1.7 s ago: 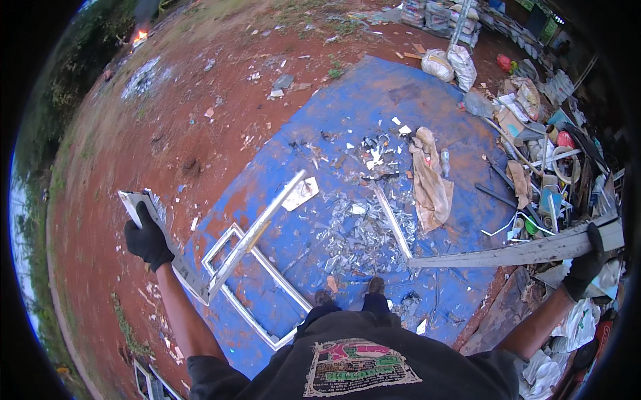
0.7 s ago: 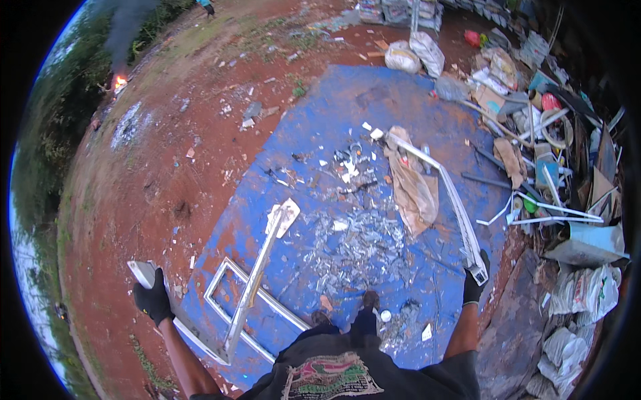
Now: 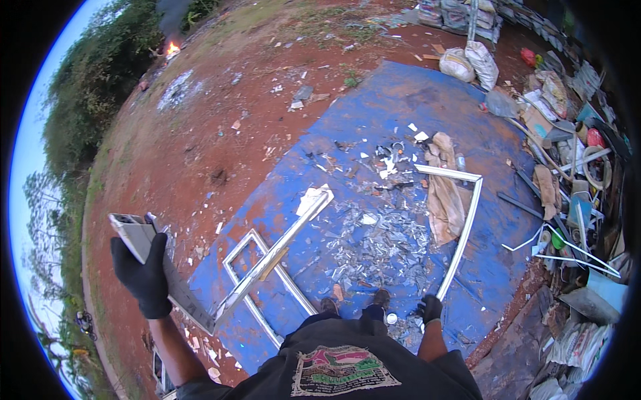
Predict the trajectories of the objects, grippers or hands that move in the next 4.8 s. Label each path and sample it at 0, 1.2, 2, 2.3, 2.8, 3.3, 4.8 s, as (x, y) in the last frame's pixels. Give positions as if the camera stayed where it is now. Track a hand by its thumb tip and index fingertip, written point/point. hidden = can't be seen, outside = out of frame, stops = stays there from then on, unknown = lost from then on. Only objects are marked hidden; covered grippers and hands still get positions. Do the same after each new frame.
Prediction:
short white window frame bar: (172, 282) (315, 253) (334, 260) (332, 257) (336, 255) (331, 262) (347, 268)
long white frame bar with tan handle: (272, 255) (445, 263) (453, 291) (431, 278) (404, 268) stops
small prying tool with reddish-brown handle: hidden hidden (366, 288) (366, 288) (364, 286) (376, 279) (381, 295)
left hand: (156, 237)/(136, 230) (259, 253)/(281, 249) (288, 247)/(301, 245) (289, 242)/(299, 240) (292, 244)/(304, 244) (289, 251)/(299, 251) (313, 243)/(323, 245)
right hand: (428, 296)/(425, 296) (493, 276)/(480, 269) (505, 297)/(497, 291) (468, 292)/(463, 291) (368, 289)/(369, 285) (376, 280)/(382, 282) (383, 295)/(384, 296)

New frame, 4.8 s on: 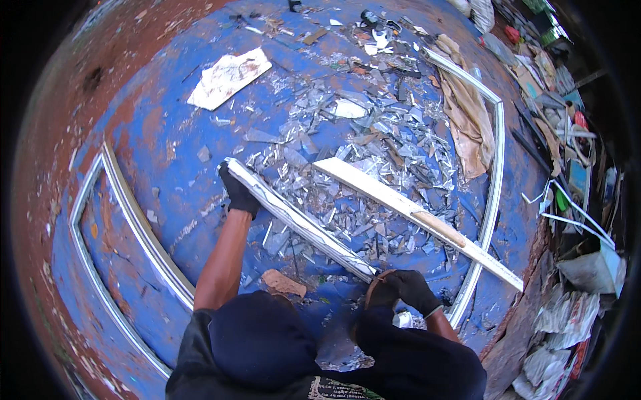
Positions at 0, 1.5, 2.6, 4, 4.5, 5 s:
small prying tool with reddish-brown handle: (382, 277) hidden hidden (328, 287) stops
thin white trim strip: hidden (333, 233) (333, 232) (426, 166) (354, 174) (357, 193)
left hand: (221, 162)/(245, 166) (231, 153)/(233, 161) (224, 157)/(227, 169) (223, 169)/(237, 161) (298, 159)/(285, 155) (322, 146)/(312, 138)
right hand: (389, 279)/(387, 280) (377, 295)/(378, 286) (347, 285)/(349, 282) (478, 194)/(480, 185) (365, 215)/(384, 200) (366, 217)/(358, 203)

